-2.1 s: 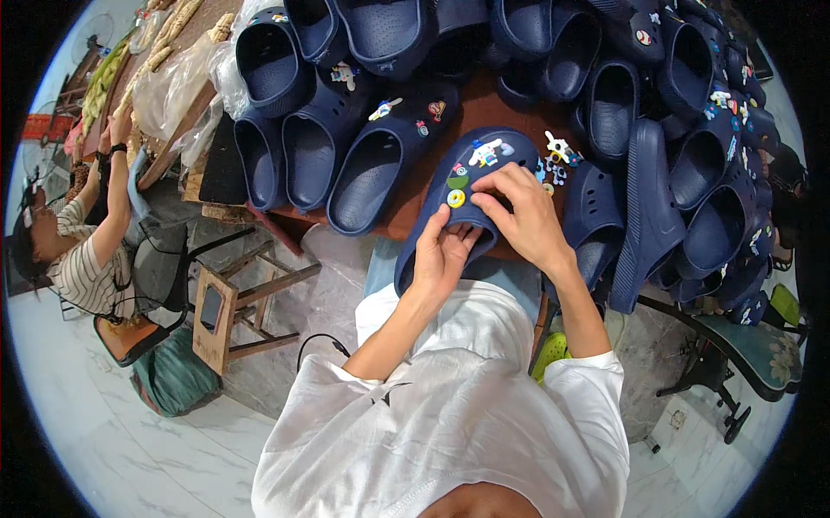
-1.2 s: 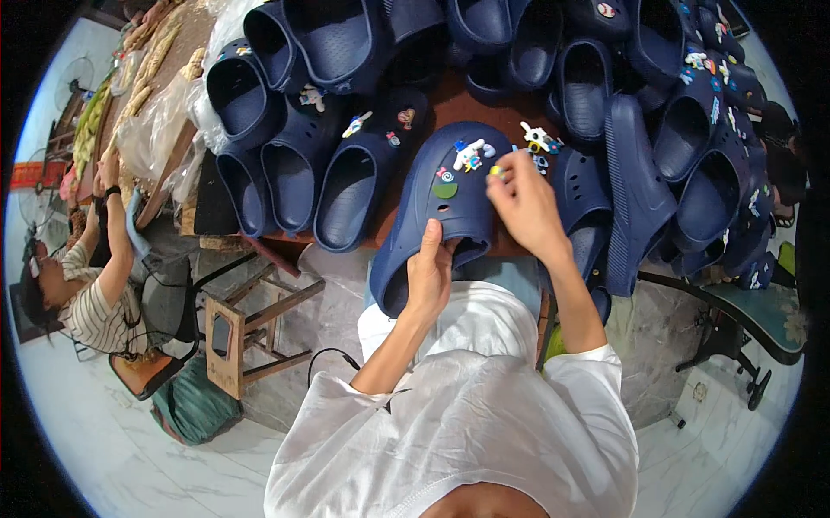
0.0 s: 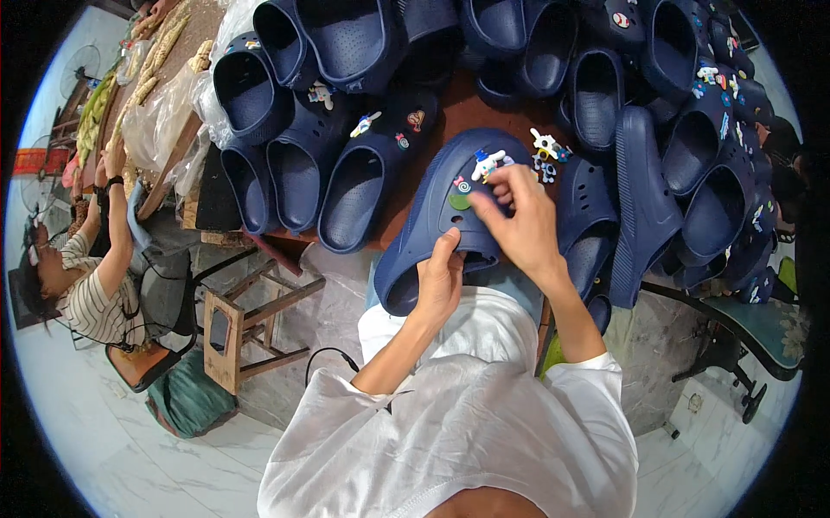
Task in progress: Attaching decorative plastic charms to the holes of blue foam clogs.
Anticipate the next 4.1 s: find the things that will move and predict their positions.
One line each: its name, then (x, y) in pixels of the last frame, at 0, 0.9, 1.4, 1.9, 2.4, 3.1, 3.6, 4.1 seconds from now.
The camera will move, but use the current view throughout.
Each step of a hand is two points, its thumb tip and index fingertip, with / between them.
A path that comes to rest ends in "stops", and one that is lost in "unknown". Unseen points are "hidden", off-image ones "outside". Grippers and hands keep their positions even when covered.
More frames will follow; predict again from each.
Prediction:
small pink and blue charm: (462, 185) (462, 185) (462, 185) (448, 194) hidden hidden hidden hidden
white cartoon dog charm: (489, 163) (489, 163) (489, 163) (489, 163) (489, 163) (489, 163) (489, 163) (472, 166)
left hand: (451, 230)/(453, 215) (456, 226)/(463, 204) (429, 216)/(438, 192) (452, 212)/(460, 198) (442, 205)/(447, 193) (461, 205)/(460, 186) (471, 221)/(473, 201) (466, 214)/(473, 194)
right hand: (477, 195)/(495, 182) (475, 188)/(488, 185) (539, 161)/(548, 165) (470, 186)/(466, 167) (461, 189)/(475, 180) (515, 166)/(519, 146) (491, 173)/(499, 159) (490, 164)/(501, 160)

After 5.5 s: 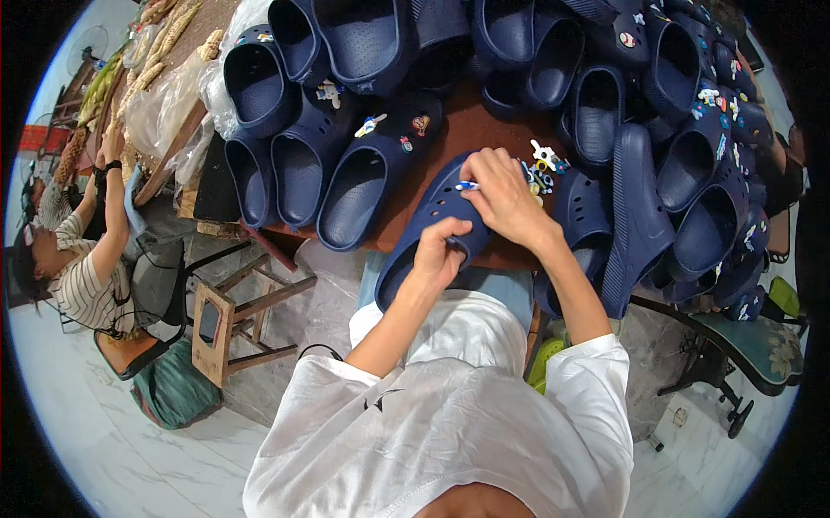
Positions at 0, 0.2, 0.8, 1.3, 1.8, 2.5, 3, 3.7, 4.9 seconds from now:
navy foam clog: (434, 220) (441, 217) (461, 212) (477, 187) (647, 199) (728, 200) (728, 185) (738, 194) (742, 190)
white cartoon dog charm: (467, 186) (486, 176) hidden hidden hidden hidden hidden hidden hidden
left hand: (466, 226)/(469, 204) (465, 221)/(471, 200) (456, 215)/(469, 204) (449, 212)/(477, 194) (563, 333)/(587, 307) (467, 264)/(474, 249) (475, 265)/(483, 252) (391, 213)/(381, 187) (410, 183)/(397, 172)
right hand: (471, 193)/(472, 173) (484, 186)/(491, 171) (515, 222)/(531, 193) (441, 295)/(482, 247) (601, 299)/(641, 267) (722, 226)/(720, 216) (725, 219)/(723, 215) (736, 229)/(735, 222) (426, 129)/(423, 114)

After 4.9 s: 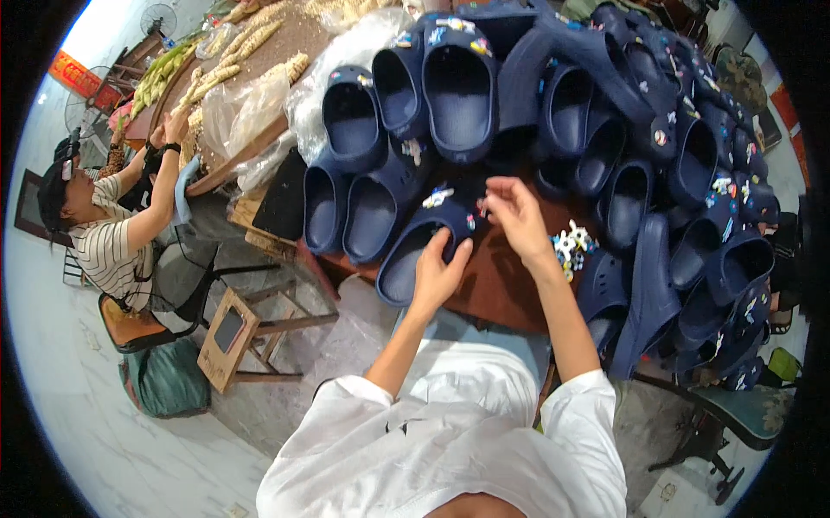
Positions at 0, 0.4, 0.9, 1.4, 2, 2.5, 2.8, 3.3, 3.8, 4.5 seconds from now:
navy clog with white and pink charms: (428, 240) (431, 238) (469, 279) (478, 275) (480, 275) (456, 267) (438, 255) (431, 247) (419, 238) (422, 233)
left hand: (467, 243)/(455, 231) (464, 227)/(467, 225) (506, 289)/(499, 271) (514, 287)/(508, 273) (513, 292)/(504, 277) (488, 280)/(480, 263) (464, 267)/(460, 248) (454, 257)/(453, 246) (439, 231)/(443, 229) (454, 229)/(445, 219)
right hand: (489, 199)/(487, 186) (492, 221)/(494, 199) (508, 252)/(523, 245) (526, 250)/(530, 249) (522, 255)/(529, 257) (499, 249)/(507, 249) (484, 239)/(485, 240) (477, 232)/(479, 229) (480, 210)/(484, 208) (476, 154)/(472, 157)

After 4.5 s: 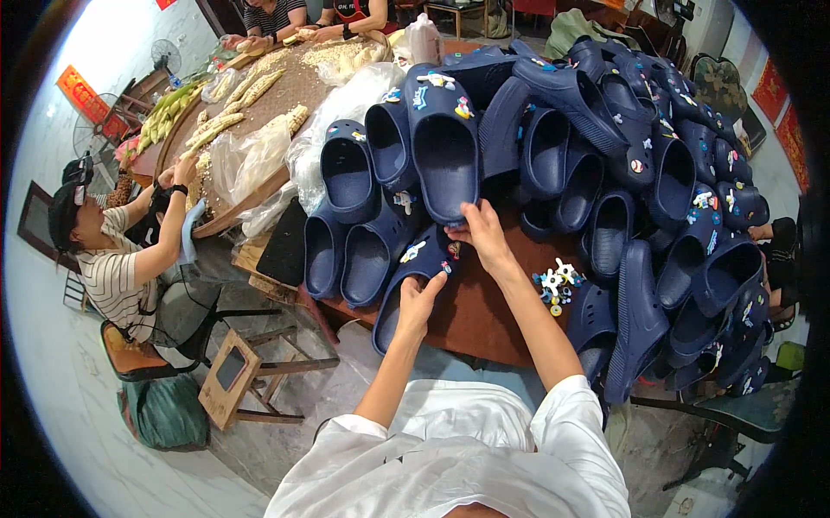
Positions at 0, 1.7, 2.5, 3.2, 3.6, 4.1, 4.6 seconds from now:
navy clog with blue lettering charm: (444, 145) (495, 304) (486, 307) (480, 317) (480, 316) (484, 317) (489, 308)
left hand: (445, 273)/(437, 264) (514, 298)/(509, 288) (500, 311)/(501, 305) (507, 293)/(515, 270) (507, 300)/(514, 266) (512, 298)/(518, 277) (468, 342)/(453, 302)
right hand: (463, 202)/(459, 205) (517, 292)/(525, 295) (525, 308)/(528, 302) (504, 279)/(526, 270) (514, 279)/(521, 272) (543, 279)/(549, 270) (478, 369)/(505, 345)

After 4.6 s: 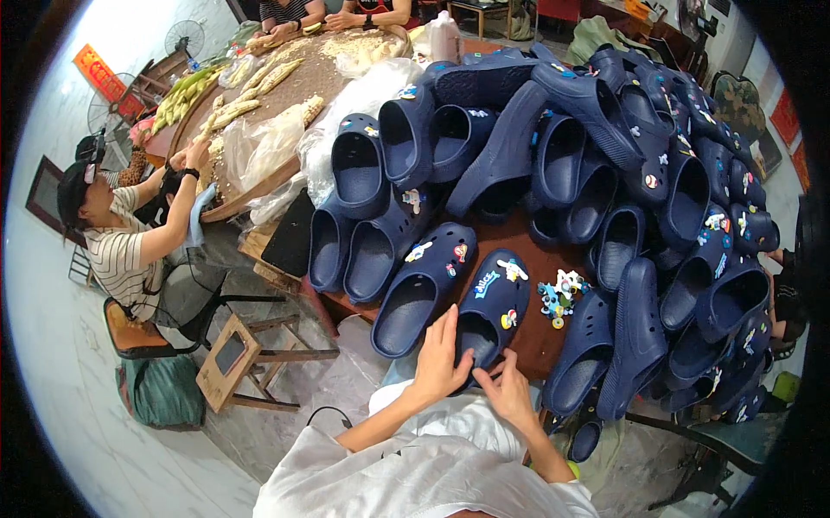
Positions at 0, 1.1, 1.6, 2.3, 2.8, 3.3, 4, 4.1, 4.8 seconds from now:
navy clog with white and pink charms: (423, 287) (423, 287) (423, 287) (423, 287) (434, 300) (435, 276) (366, 136) (363, 131) (370, 138)
navy clog with blue lettering charm: (489, 313) (439, 154) (457, 129) stops
left hand: (465, 346)/(453, 305) (399, 200)/(395, 172) (419, 128)/(410, 121) (402, 199)/(395, 179) (401, 339)/(392, 315) (381, 343)/(373, 313) (332, 184)/(321, 173) (327, 183)/(317, 174) (329, 245)/(321, 228)
right hand: (473, 373)/(503, 351) (494, 359)/(494, 348) (484, 366)/(484, 357) (403, 352)/(418, 339) (421, 361)/(429, 350) (418, 372)/(433, 344) (454, 388)/(456, 376) (452, 388)/(454, 376) (585, 392)/(595, 385)

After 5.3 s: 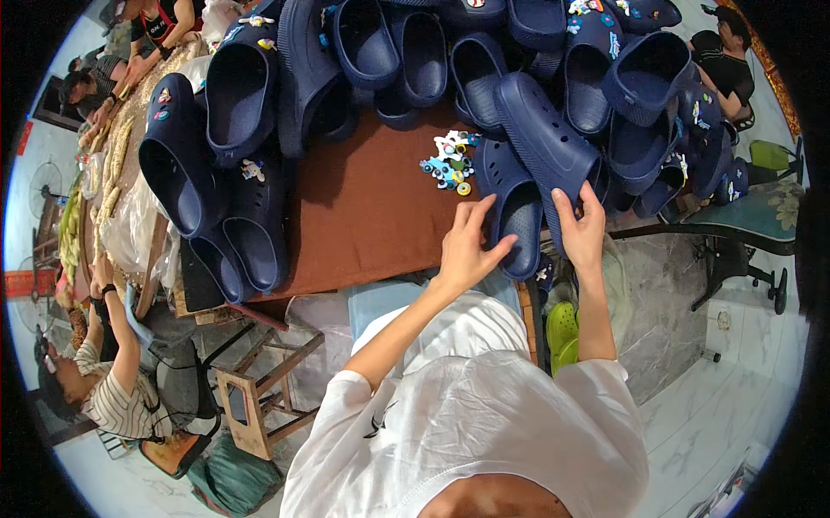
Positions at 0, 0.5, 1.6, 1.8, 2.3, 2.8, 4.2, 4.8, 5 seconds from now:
navy clog with white and pink charms: (176, 153) (176, 153) (176, 153) (176, 153) (176, 153) (176, 153) (231, 243) (313, 234) (310, 233)
plain navy foam clog: (510, 207) (511, 220) (359, 238) (355, 239) (350, 230) (352, 236) (428, 230) (396, 221) (393, 221)
navy foam clog: (549, 145) (556, 140) (525, 210) (528, 209) (527, 202) (516, 203) stops
left hand: (508, 238)/(492, 197) (490, 224)/(494, 193) (340, 268)/(327, 243) (338, 267)/(327, 240) (364, 270)/(359, 257) (359, 235)/(363, 230) (300, 316)/(276, 310) (351, 291)/(334, 270) (349, 283)/(333, 270)
right hand: (556, 191)/(561, 179) (566, 180)/(568, 162) (510, 241)/(530, 221) (504, 234)/(526, 215) (502, 220)/(524, 199) (507, 243)/(522, 221) (462, 252)/(470, 228) (432, 236)/(436, 206) (453, 211)/(456, 186)

